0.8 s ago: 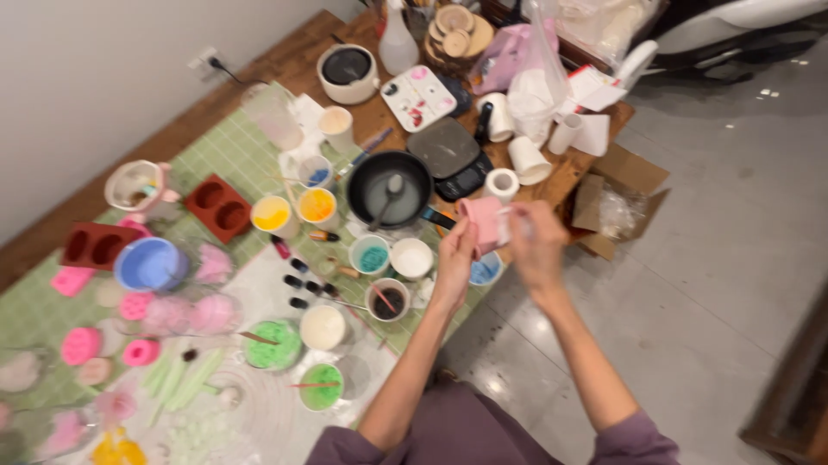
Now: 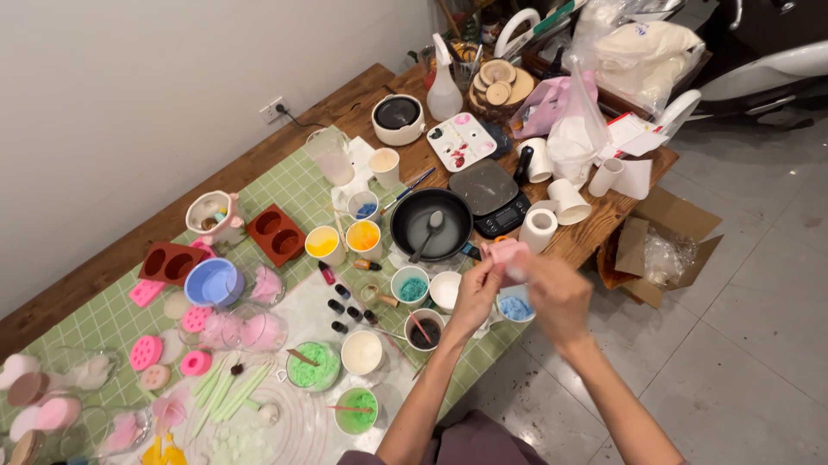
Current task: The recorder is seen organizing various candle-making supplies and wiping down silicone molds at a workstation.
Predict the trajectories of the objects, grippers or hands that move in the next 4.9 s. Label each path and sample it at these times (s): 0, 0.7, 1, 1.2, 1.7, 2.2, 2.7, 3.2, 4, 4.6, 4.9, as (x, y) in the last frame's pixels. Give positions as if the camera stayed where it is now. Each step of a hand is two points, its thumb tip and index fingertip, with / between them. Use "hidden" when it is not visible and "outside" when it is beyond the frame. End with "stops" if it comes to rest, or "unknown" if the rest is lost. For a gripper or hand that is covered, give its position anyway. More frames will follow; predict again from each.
pink heart-shaped silicone mold: (505, 258) (495, 253) (486, 260) (471, 254) (472, 266) (495, 273) (463, 258) (394, 296) (182, 283) (240, 280) (220, 265)
crumpled white wipe: (516, 267) (523, 258) (566, 238) (561, 234) (528, 264) (510, 277) (548, 286) (444, 307) (267, 353) (285, 315) (265, 320)
left hand: (494, 264)/(505, 261) (503, 287)/(500, 280) (487, 289)/(494, 288) (427, 246)/(454, 232) (437, 247)/(457, 240) (467, 258)/(488, 250) (455, 269)/(451, 243) (398, 350)/(394, 311) (177, 292)/(176, 294) (233, 281)/(223, 282) (214, 265)/(204, 270)
right hand: (528, 271)/(514, 257) (520, 253)/(519, 242) (553, 236)/(555, 224) (558, 231)/(556, 223) (524, 264)/(508, 251) (525, 279)/(517, 256) (542, 279)/(530, 269) (430, 288)/(416, 285) (250, 349)/(248, 345) (266, 310)/(265, 311) (246, 318)/(246, 318)

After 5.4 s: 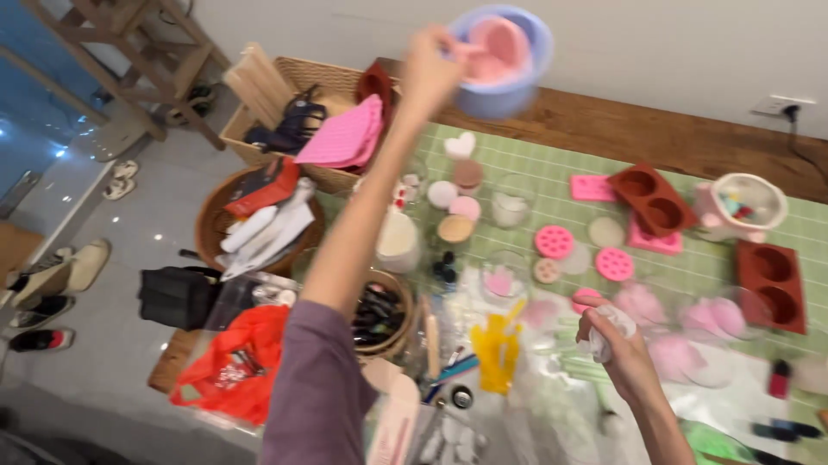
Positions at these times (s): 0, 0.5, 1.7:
pink heart-shaped silicone mold: (495, 52) (286, 106) (320, 99)
crumpled white wipe: (607, 331) (502, 232) (592, 255)
round blue silicone mold: (498, 65) (291, 107) (320, 96)
left hand: (470, 58)/(458, 53) (287, 113)/(272, 123) (361, 65)/(364, 56)
right hand: (594, 315)/(579, 301) (502, 223)/(494, 212) (600, 252)/(590, 231)

